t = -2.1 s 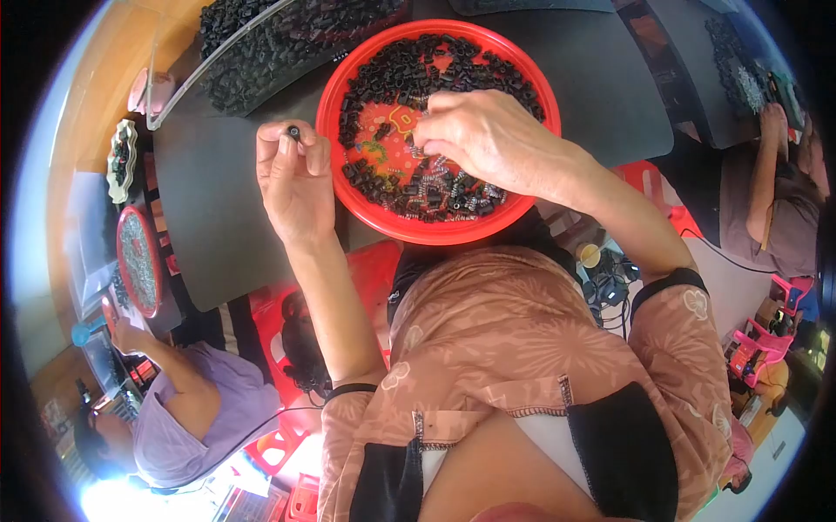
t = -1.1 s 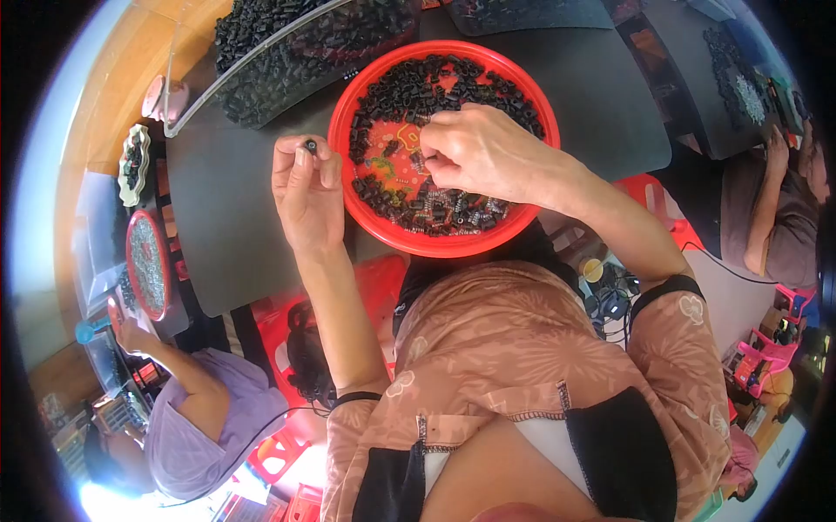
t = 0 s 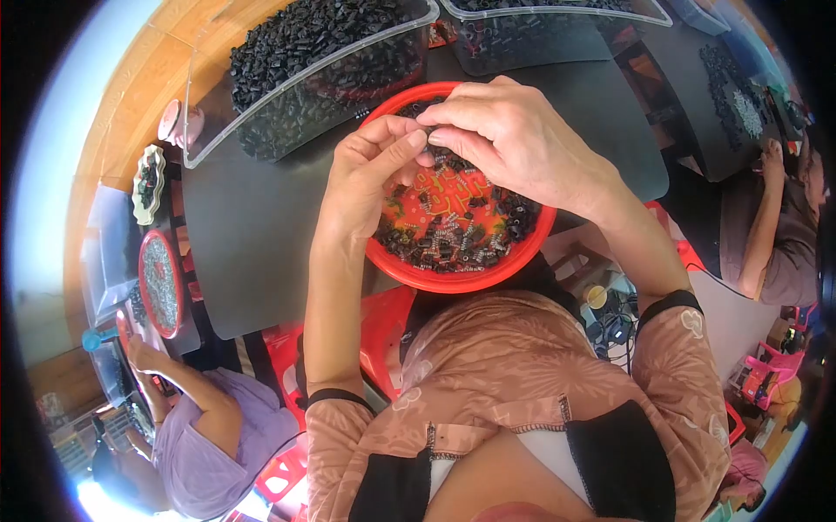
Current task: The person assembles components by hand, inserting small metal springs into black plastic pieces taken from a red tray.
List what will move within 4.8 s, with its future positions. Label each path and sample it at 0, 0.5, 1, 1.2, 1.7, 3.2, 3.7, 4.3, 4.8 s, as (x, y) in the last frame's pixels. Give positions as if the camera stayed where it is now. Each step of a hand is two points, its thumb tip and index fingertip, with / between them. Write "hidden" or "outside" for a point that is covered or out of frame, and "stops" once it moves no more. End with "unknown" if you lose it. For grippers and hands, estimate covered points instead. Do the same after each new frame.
small black plastic piece: (423, 129) (408, 128) (396, 123) (400, 126) (409, 131) (411, 133) (415, 136) (411, 127) outside
small metal spring: (427, 129) (409, 126) (402, 118) hidden hidden hidden hidden hidden hidden
left hand: (419, 135)/(422, 135) (405, 131)/(405, 130) (394, 130)/(383, 111) (398, 129)/(388, 113) (404, 134)/(399, 130) (410, 138)/(404, 141) (414, 141)/(404, 140) (403, 133)/(399, 125) (233, 3)/outside
right hand: (444, 139)/(438, 127) (422, 127)/(421, 119) (410, 119)/(404, 114) (414, 122)/(407, 118) (421, 124)/(414, 128) (423, 133)/(424, 136) (426, 134)/(428, 141) (419, 123)/(429, 131) (426, 88)/(437, 105)

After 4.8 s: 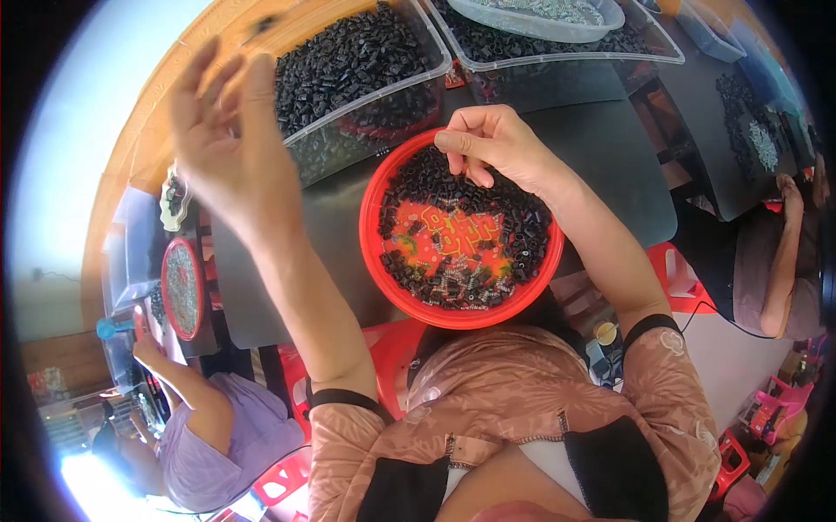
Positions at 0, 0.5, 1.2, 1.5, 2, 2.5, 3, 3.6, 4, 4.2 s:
left hand: (253, 62)/(227, 51) (334, 145)/(329, 135) (441, 197)/(442, 191) (451, 199)/(450, 195) (441, 188)/(437, 181) (427, 166)/(421, 158) (428, 161)/(422, 155) (413, 151)/(416, 157) (420, 155)/(413, 158) (422, 156)/(418, 154)
right hand: (438, 139)/(449, 155) (444, 134)/(448, 148) (443, 138)/(442, 148) (442, 139)/(441, 148) (440, 141)/(440, 151) (435, 161)/(432, 169) (441, 154)/(438, 166) (433, 158)/(435, 169) stops

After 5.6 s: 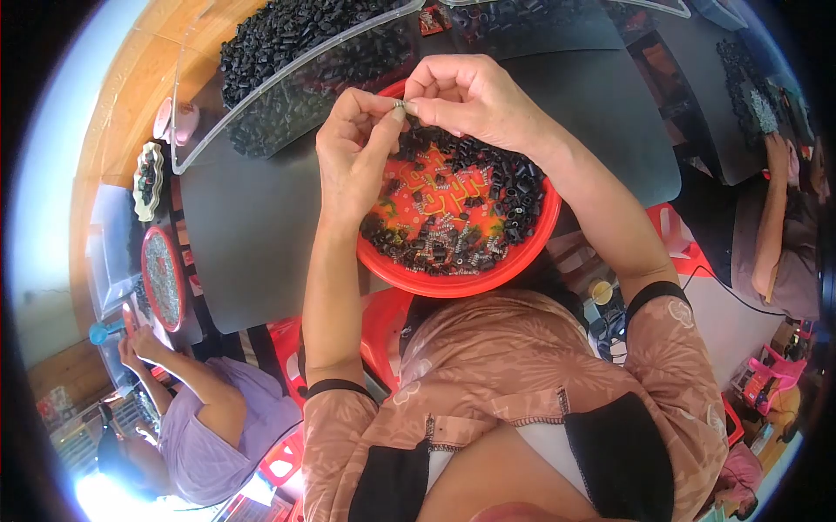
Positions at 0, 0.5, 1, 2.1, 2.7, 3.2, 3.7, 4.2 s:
small metal spring: (401, 104) (435, 69) (426, 71) (406, 101) (403, 101) (395, 98) stops
left hand: (397, 112)/(396, 113) (394, 119)/(390, 126) (411, 141)/(404, 129) (376, 104)/(384, 98) (389, 109)/(392, 106) (395, 113)/(385, 86) (386, 110)/(369, 80) (398, 116)/(381, 83)
right hand: (410, 107)/(412, 108) (439, 59)/(447, 91) (428, 65)/(442, 97) (411, 97)/(422, 115) (409, 98)/(412, 111) (406, 98)/(404, 107) (405, 106)/(402, 113) (405, 99)/(402, 106)

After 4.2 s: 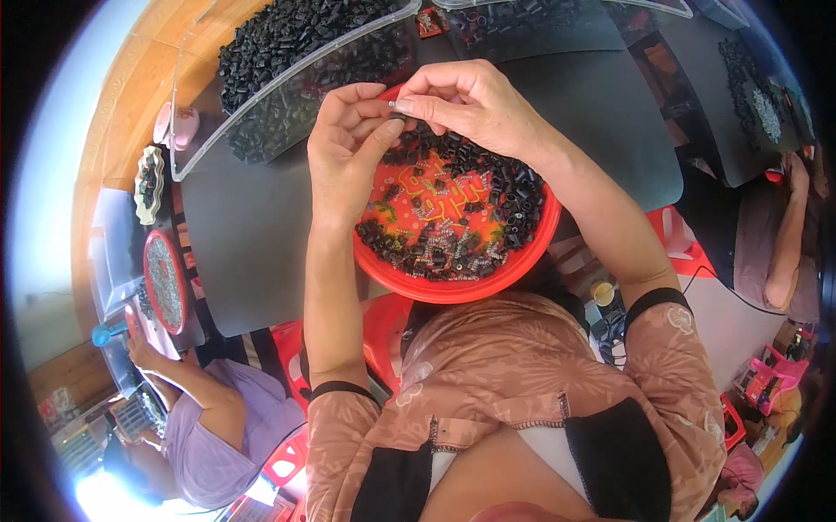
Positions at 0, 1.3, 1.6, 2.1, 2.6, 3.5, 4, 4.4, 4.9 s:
small black plastic piece: (397, 117) (393, 120) (395, 121) (392, 115) (391, 119) (349, 224) (385, 209) (395, 219) (393, 236)
small metal spring: (393, 104) (399, 118) (401, 120) hidden hidden hidden hidden hidden hidden
left hand: (396, 122)/(378, 88) (387, 124)/(371, 90) (388, 125)/(373, 95) (388, 118)/(386, 104) (386, 120)/(389, 117) (328, 223)/(345, 214) (368, 208)/(390, 196) (380, 217)/(399, 211) (377, 239)/(395, 227)
right hand: (402, 105)/(399, 112) (405, 118)/(414, 127) (407, 119)/(416, 125) (404, 119)/(408, 123) (401, 119)/(409, 119) (427, 176)/(428, 168) (407, 220)/(393, 193) (420, 233)/(421, 215) (408, 248)/(425, 233)

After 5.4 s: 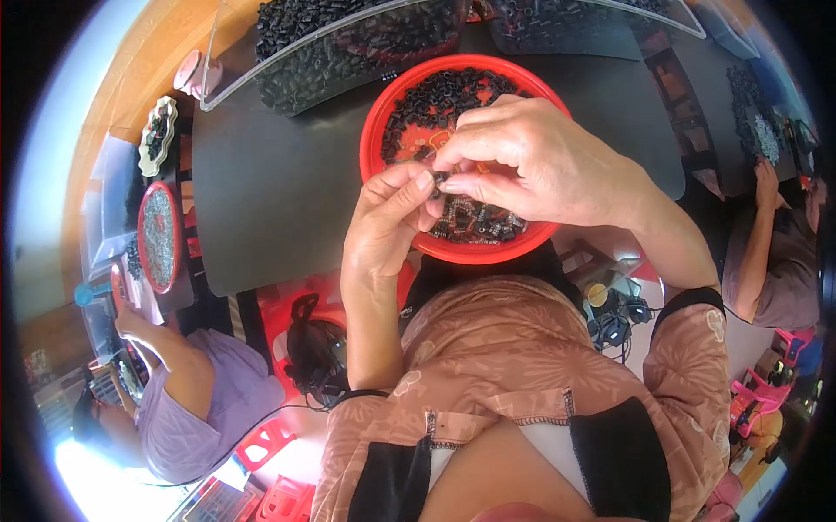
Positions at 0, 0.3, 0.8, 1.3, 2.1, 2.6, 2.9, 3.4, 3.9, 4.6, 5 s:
small black plastic piece: (439, 179) (447, 179) (446, 166) (454, 170) (467, 172) (479, 177) (485, 178) (491, 192) (494, 192) (514, 195) (509, 199)
small metal spring: hidden hidden (453, 147) (462, 165) hidden hidden hidden hidden hidden hidden hidden
left hand: (419, 174)/(433, 179) (426, 171)/(439, 173) (437, 165)/(444, 153) (451, 174)/(445, 164) (464, 178)/(457, 178) (477, 185)/(469, 197) (485, 184)/(476, 201) (484, 196)/(486, 211) (487, 189)/(484, 210) (505, 194)/(509, 208) (508, 198)/(507, 211)
right hand: (461, 190)/(450, 167) (462, 183)/(466, 171) (473, 149)/(472, 144) (472, 166)/(472, 174) (480, 175)/(485, 181) (493, 183)/(499, 187) (500, 183)/(507, 187) (512, 197)/(518, 195) (511, 195)/(509, 198) (531, 196)/(533, 197) (526, 207)/(523, 199)

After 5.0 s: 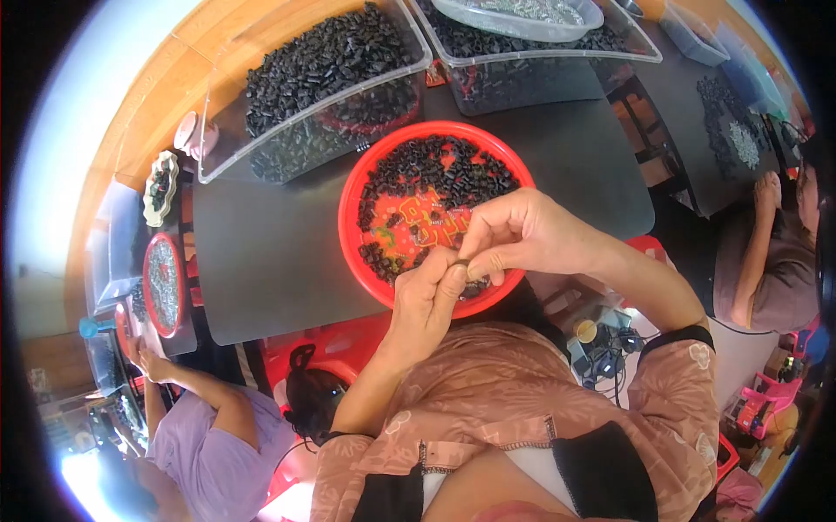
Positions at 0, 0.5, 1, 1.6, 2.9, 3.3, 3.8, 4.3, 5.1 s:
small black plastic piece: (461, 264) (186, 50) hidden hidden hidden hidden hidden hidden hidden
small black plastic piece: hidden hidden hidden hidden hidden hidden hidden (428, 217) (404, 208)
left hand: (460, 263)/(463, 273) (199, 82)/(189, 59) (139, 375)/(142, 301) outside (317, 456)/(333, 445) (363, 291)/(367, 294) (412, 226)/(406, 225) (422, 220)/(430, 206) (397, 212)/(406, 194)
right hand: (473, 271)/(472, 264) (532, 157)/(528, 156) (532, 150)/(531, 150) (533, 153)/(533, 150) (531, 164)/(532, 157) (478, 274)/(477, 264) (467, 265)/(468, 256) (438, 222)/(435, 205) (451, 264)/(454, 260)

